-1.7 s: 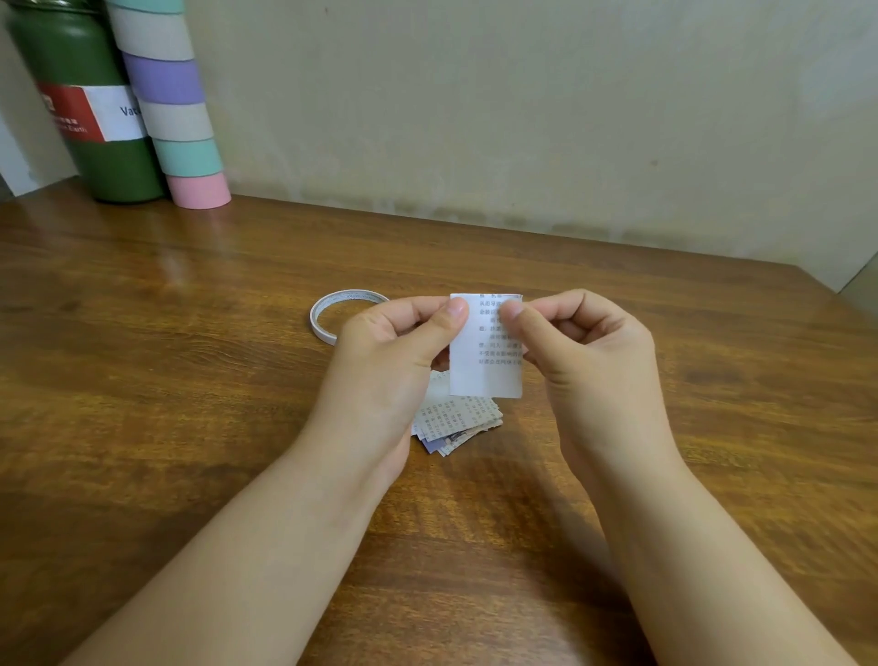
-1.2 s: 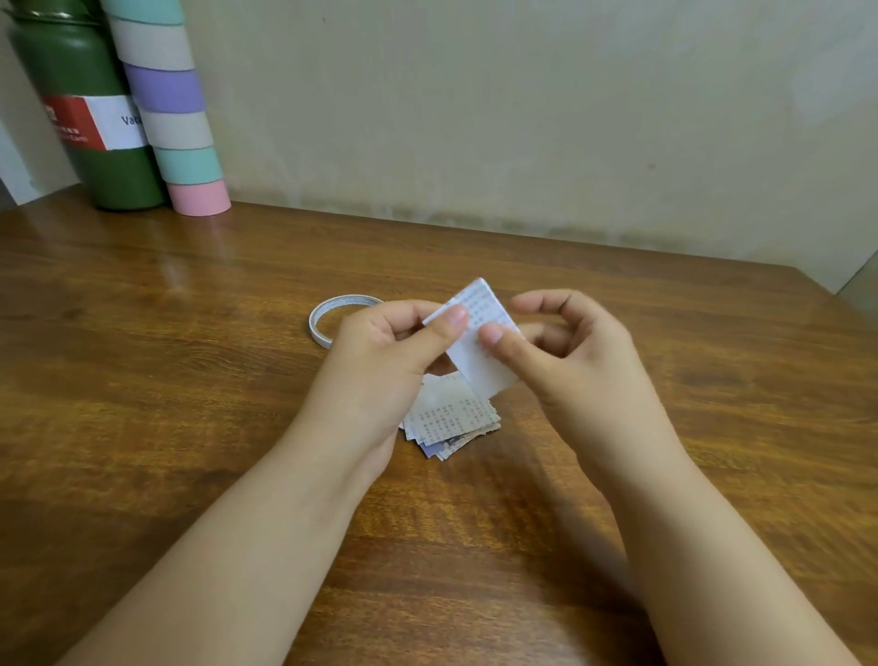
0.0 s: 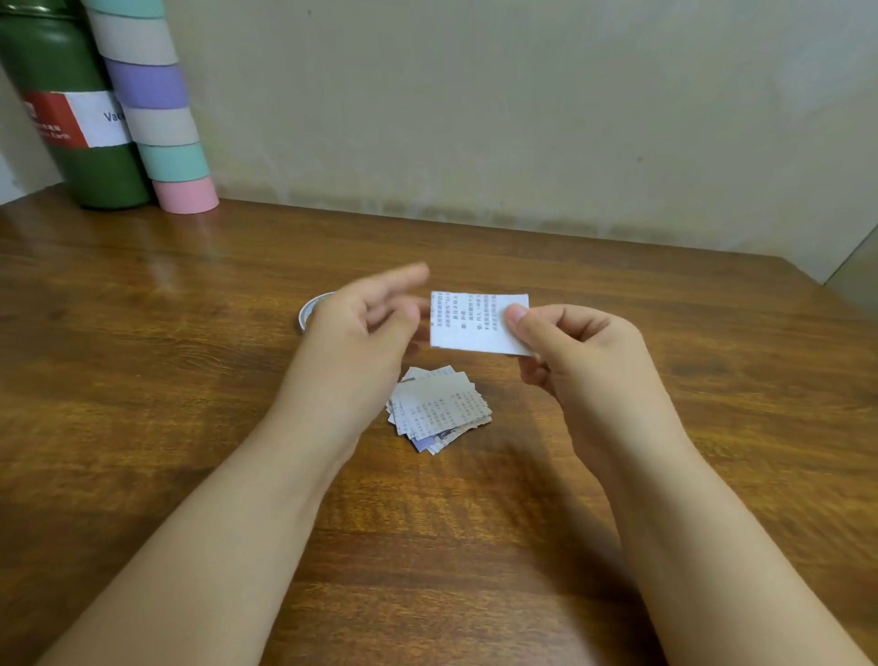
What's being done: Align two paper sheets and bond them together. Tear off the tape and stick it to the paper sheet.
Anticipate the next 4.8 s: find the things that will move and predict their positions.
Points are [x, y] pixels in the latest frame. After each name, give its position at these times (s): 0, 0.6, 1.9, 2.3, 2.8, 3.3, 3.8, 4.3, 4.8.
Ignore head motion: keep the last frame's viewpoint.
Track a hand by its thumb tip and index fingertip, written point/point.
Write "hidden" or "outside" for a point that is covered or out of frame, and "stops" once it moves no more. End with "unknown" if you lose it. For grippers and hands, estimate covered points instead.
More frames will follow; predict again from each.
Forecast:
bonded printed paper slip: [480, 323] [472, 312] [493, 456] [481, 460] [483, 460] [487, 457] [485, 401] [500, 331] [500, 331]
thin white tape roll: [318, 312] [318, 312] [318, 312] [318, 312] [318, 312] [318, 312] [318, 312] [343, 313] [407, 266]
left hand: [418, 306]/[442, 262] [458, 316]/[463, 333] [481, 429]/[448, 434] [472, 422]/[446, 436] [474, 418]/[451, 428] [473, 417]/[450, 427] [466, 380]/[455, 390] [347, 338]/[356, 317] [405, 306]/[416, 300]
right hand: [506, 308]/[513, 338] [483, 306]/[480, 345] [481, 438]/[509, 425] [469, 444]/[493, 448] [475, 437]/[495, 442] [484, 439]/[507, 444] [502, 397]/[512, 408] [543, 330]/[581, 291] [463, 332]/[463, 283]

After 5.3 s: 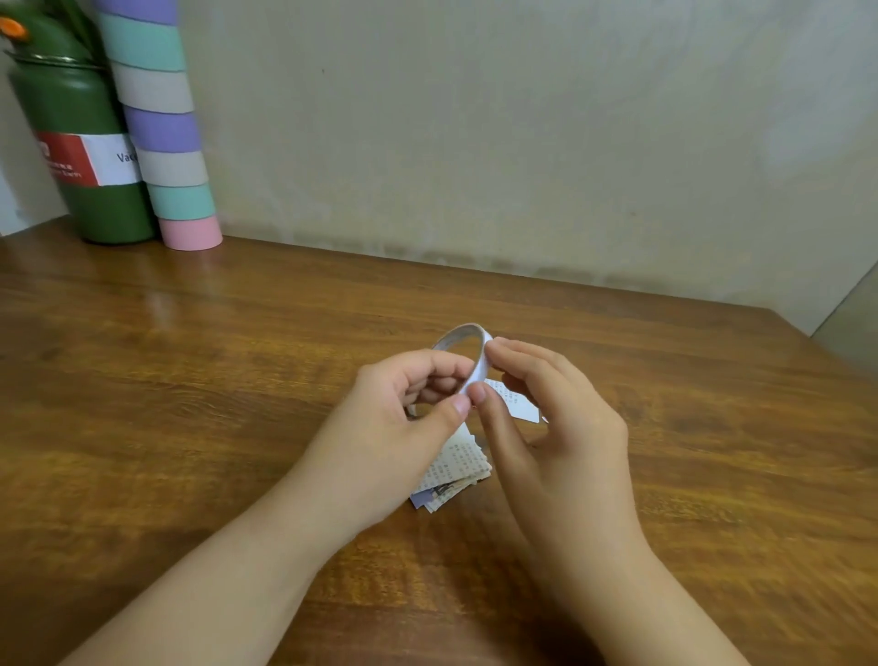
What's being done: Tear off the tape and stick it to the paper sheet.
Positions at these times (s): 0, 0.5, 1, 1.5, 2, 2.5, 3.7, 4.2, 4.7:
thin white tape roll: [453, 364] [456, 365] [462, 376] [404, 395] [371, 333] [448, 372] [414, 433] [403, 410] [401, 375]
small piece of double-sided tape: hidden hidden hidden hidden [476, 362] [524, 303] [463, 332] [445, 308] [511, 356]
left hand: [470, 396]/[495, 372] [475, 389]/[511, 375] [464, 393]/[478, 404] [476, 408]/[455, 416] [384, 320]/[393, 306] [456, 346]/[503, 321] [433, 376]/[482, 350] [407, 362]/[466, 333] [481, 447]/[542, 368]
right hand: [481, 384]/[486, 347] [473, 383]/[511, 312] [472, 395]/[474, 396] [460, 406]/[459, 411] [480, 401]/[460, 372] [514, 373]/[515, 293] [535, 393]/[465, 323] [530, 368]/[520, 303] [527, 367]/[525, 364]

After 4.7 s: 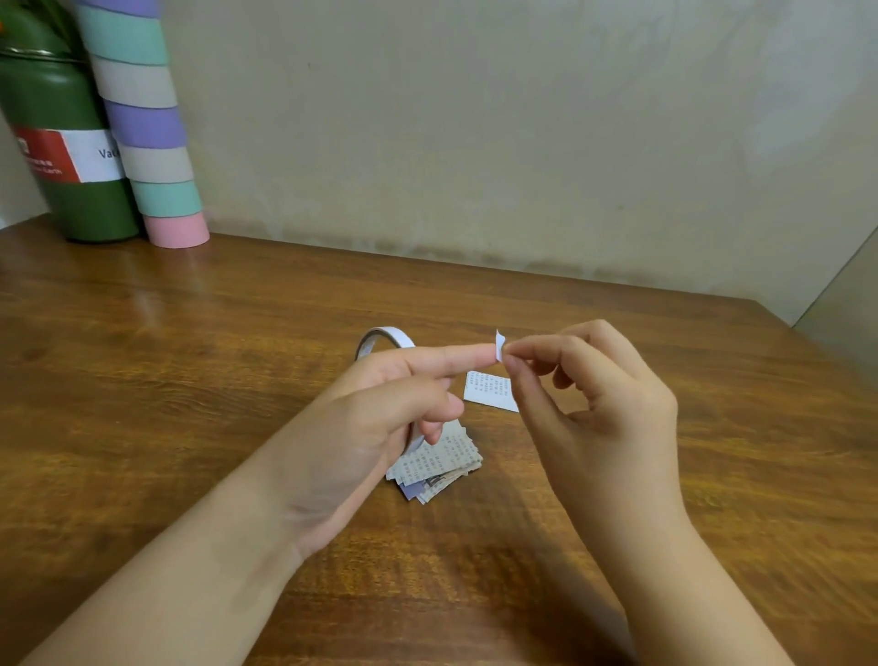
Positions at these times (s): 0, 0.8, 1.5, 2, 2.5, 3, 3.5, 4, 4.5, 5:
thin white tape roll: [390, 365] [388, 367] [393, 356] [393, 354] [392, 365] [394, 361] [409, 369] [403, 362] [399, 361] [404, 369]
left hand: [470, 435]/[529, 357] [484, 446]/[541, 366] [475, 438]/[542, 352] [473, 438]/[537, 349] [474, 438]/[549, 349] [481, 443]/[540, 356] [454, 438]/[534, 369] [462, 452]/[532, 369] [463, 446]/[534, 365] [452, 446]/[528, 373]

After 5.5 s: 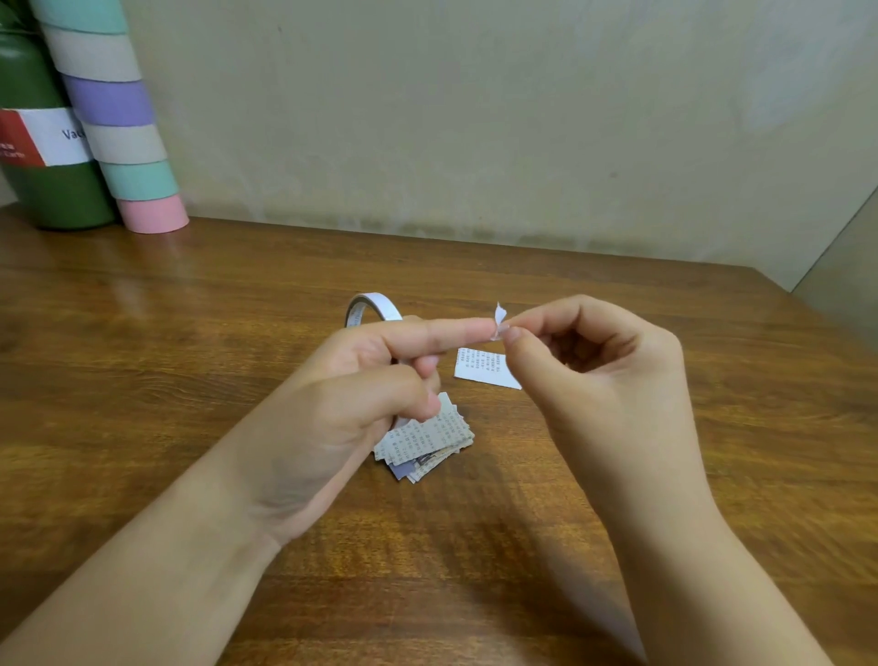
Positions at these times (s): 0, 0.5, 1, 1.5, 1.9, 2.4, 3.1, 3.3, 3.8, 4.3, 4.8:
thin white tape roll: [375, 336] [364, 339] [314, 309] [285, 325] [276, 329] [276, 328] [302, 316] [330, 324] [336, 327] [340, 334] [318, 345]
stack of printed paper slips: [424, 439] [424, 439] [424, 439] [424, 439] [392, 443] [404, 443] stops
small piece of double-sided tape: [498, 321] [473, 322] [412, 336] [402, 347] [394, 350] [392, 352] [403, 352] [422, 368] [425, 376] [417, 392] [419, 400]
white tape backing scrap: hidden [525, 312] [527, 387] stops
single printed paper slip: hidden hidden [415, 428] [415, 428] [416, 428] [419, 434] [423, 524] stops
left hand: [446, 417]/[521, 339] [423, 409]/[492, 345] [393, 337]/[431, 335] [380, 349]/[412, 348] [378, 354]/[406, 353] [372, 355]/[403, 353] [377, 359]/[413, 351] [400, 377]/[435, 375] [399, 387]/[435, 384] [401, 391]/[432, 393] [392, 391]/[424, 348]
right hand: [500, 336]/[500, 347] [530, 328]/[524, 335] [529, 360]/[523, 369] [500, 355]/[492, 361] [409, 451]/[403, 396] [430, 425]/[419, 423] [429, 410]/[444, 430] [448, 365]/[428, 339] [442, 373]/[423, 381] [454, 343]/[425, 395] [475, 329]/[424, 411]

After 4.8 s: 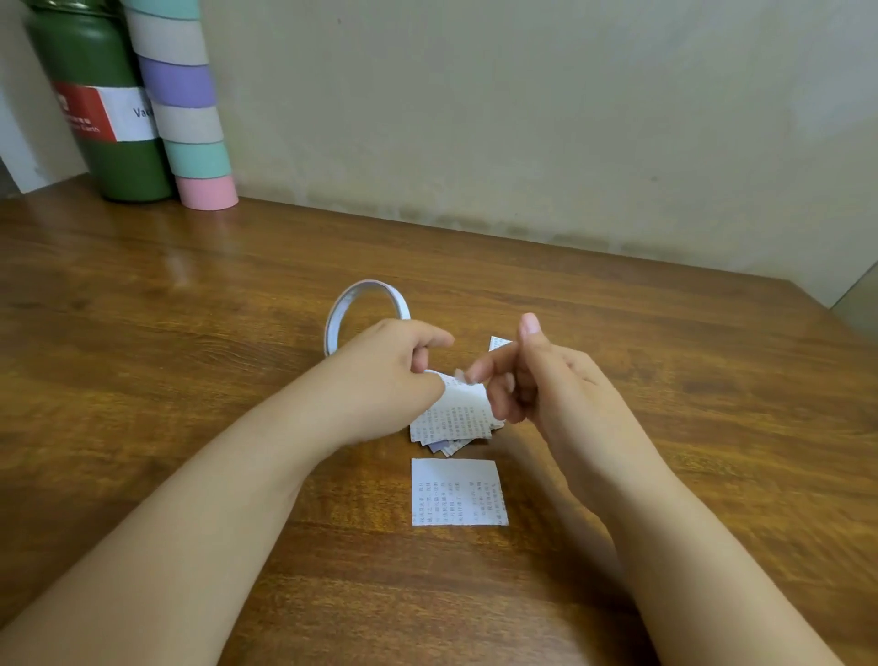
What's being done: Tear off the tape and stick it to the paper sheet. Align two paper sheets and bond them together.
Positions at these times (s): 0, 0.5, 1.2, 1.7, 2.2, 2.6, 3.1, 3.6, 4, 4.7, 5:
thin white tape roll: [366, 321] [343, 296] [314, 357] [354, 387] [365, 388] [374, 389] [375, 395] [365, 404] [346, 390] [329, 373] [328, 372]
stack of printed paper slips: [456, 415] [445, 408] [422, 360] stops
small piece of double-sided tape: [462, 376] [483, 349] [477, 391] [463, 483] [458, 492] [459, 490] [455, 490] hidden hidden hidden hidden
single printed paper slip: [458, 492] [458, 492] [458, 492] [455, 497] [457, 495] [459, 493] [459, 493] [454, 492] [456, 478] [430, 462] [430, 461]
single printed paper slip: [454, 413] [443, 408] [419, 362] [419, 362] [419, 362] [419, 362] [419, 362] [419, 362] [419, 362] [404, 359] [407, 361]
left hand: [433, 369]/[463, 332] [396, 354]/[425, 345] [389, 449]/[411, 445] [386, 481]/[437, 500] [389, 487]/[466, 490] [391, 484]/[464, 490] [391, 480]/[465, 485] [387, 477]/[459, 490] [377, 461]/[439, 468] [360, 434]/[418, 431] [359, 434]/[415, 430]
right hand: [519, 314]/[465, 387] [504, 390]/[466, 347] [522, 384]/[472, 397] [504, 475]/[459, 495] [497, 478]/[456, 499] [506, 474]/[465, 496] [504, 478]/[465, 490] [510, 491]/[456, 503] [527, 449]/[473, 445] [417, 365]/[409, 356] [418, 376]/[413, 354]

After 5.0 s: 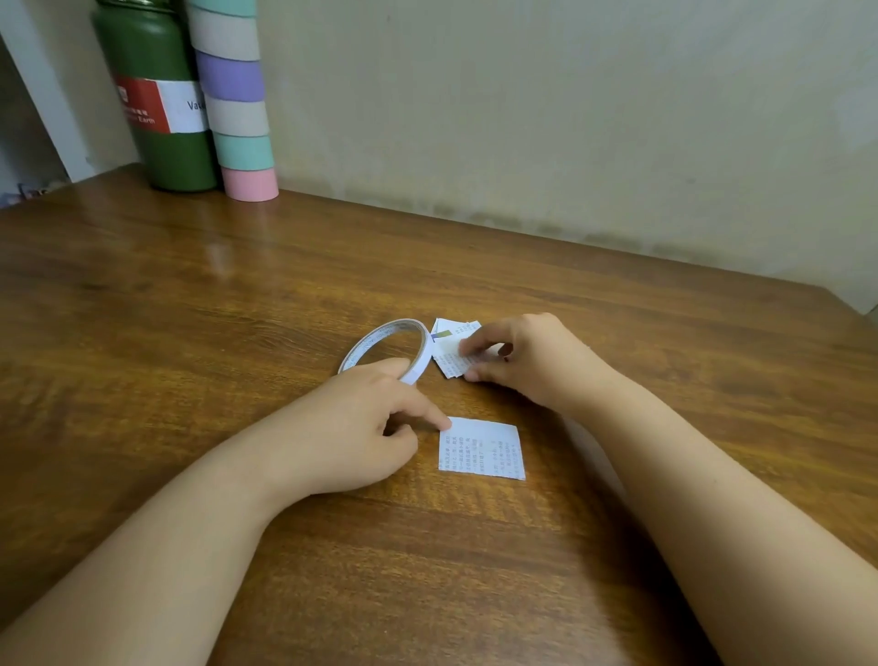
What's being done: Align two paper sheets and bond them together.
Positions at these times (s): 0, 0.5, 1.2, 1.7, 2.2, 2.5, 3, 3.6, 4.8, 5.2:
thin white tape roll: [387, 358] [388, 362] [397, 372] [400, 370] [404, 373] [404, 374] [403, 375] [404, 376] [380, 323] [377, 325]
single printed paper slip: [481, 448] [482, 449] [465, 456] hidden hidden hidden hidden hidden [480, 368] [477, 368]
single printed paper slip: [457, 352] [469, 352] [509, 454] [504, 453] [505, 454] [505, 455] [506, 454] [508, 449] [481, 365] [478, 366]
left hand: [415, 419]/[467, 417] [414, 424]/[467, 423] [424, 433]/[489, 422] [420, 437]/[471, 445] [424, 441]/[483, 445] [421, 445]/[483, 449] [423, 440]/[482, 448] [430, 434]/[484, 446] [449, 342]/[452, 348] [443, 345]/[444, 350]
right hand: [464, 367]/[458, 346] [489, 336]/[476, 337] [501, 416]/[513, 432] [497, 414]/[509, 434] [496, 416]/[507, 432] [495, 415]/[510, 434] [505, 416]/[518, 432] [504, 431]/[517, 428] [519, 353]/[532, 369] [508, 357]/[529, 372]

